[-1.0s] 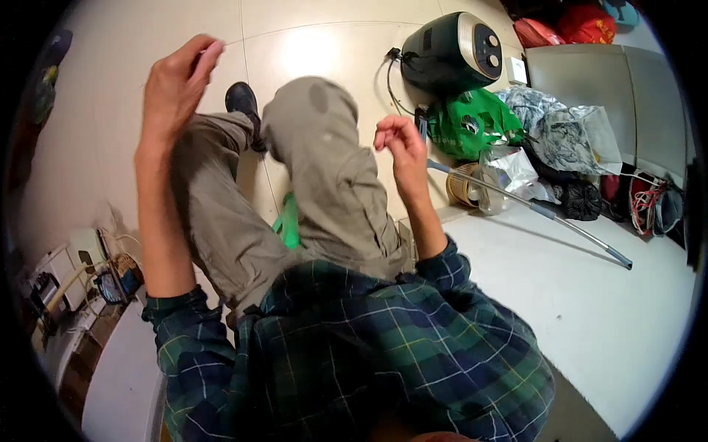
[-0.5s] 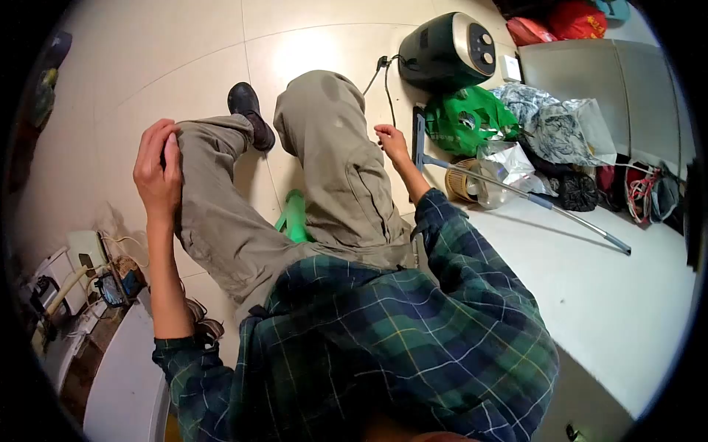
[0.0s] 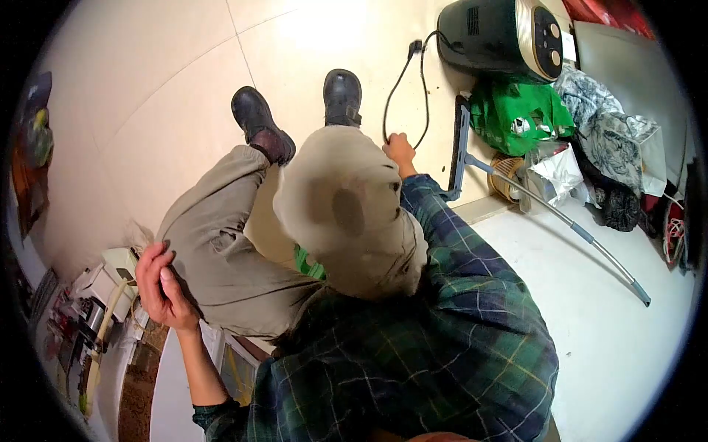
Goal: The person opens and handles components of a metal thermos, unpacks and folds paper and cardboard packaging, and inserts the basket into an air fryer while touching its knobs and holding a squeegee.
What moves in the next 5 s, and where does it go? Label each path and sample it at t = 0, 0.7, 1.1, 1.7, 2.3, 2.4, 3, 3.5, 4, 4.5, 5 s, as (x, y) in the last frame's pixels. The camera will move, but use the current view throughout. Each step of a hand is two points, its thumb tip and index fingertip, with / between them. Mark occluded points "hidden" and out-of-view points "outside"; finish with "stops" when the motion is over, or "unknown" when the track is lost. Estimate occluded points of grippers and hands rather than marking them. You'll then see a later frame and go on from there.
black air fryer power cord: (394, 144) (579, 90) (556, 67) (543, 70) (549, 56) (554, 55) (559, 68) (574, 28) (552, 21) (545, 14) (535, 7)
left hand: (163, 267)/(167, 253) (172, 265)/(176, 250) (172, 263)/(176, 248) (192, 250)/(196, 236) unknown
right hand: (390, 143)/(393, 138) (584, 72)/(582, 68) (560, 51)/(564, 52) (548, 29)/(548, 29) (569, 50)/(570, 42) (571, 45)/(564, 33) (568, 64)/(569, 62) (572, 34)/(569, 41) (564, 60)/(563, 45) (560, 55)/(561, 38) (480, 60)/(482, 33)

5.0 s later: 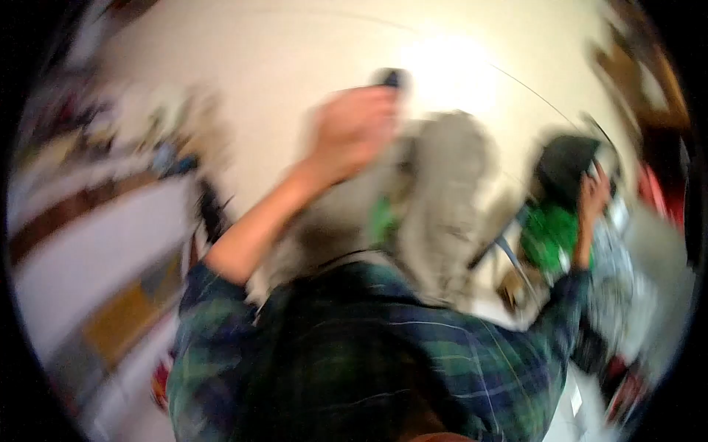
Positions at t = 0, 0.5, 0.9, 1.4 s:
left hand: (385, 124)/(394, 112) (350, 136)/(341, 130) (286, 113)/(282, 109) (303, 161)/(304, 160)
right hand: (583, 176)/(593, 163) (499, 191)/(494, 166) (530, 161)/(521, 147) (490, 136)/(483, 131)

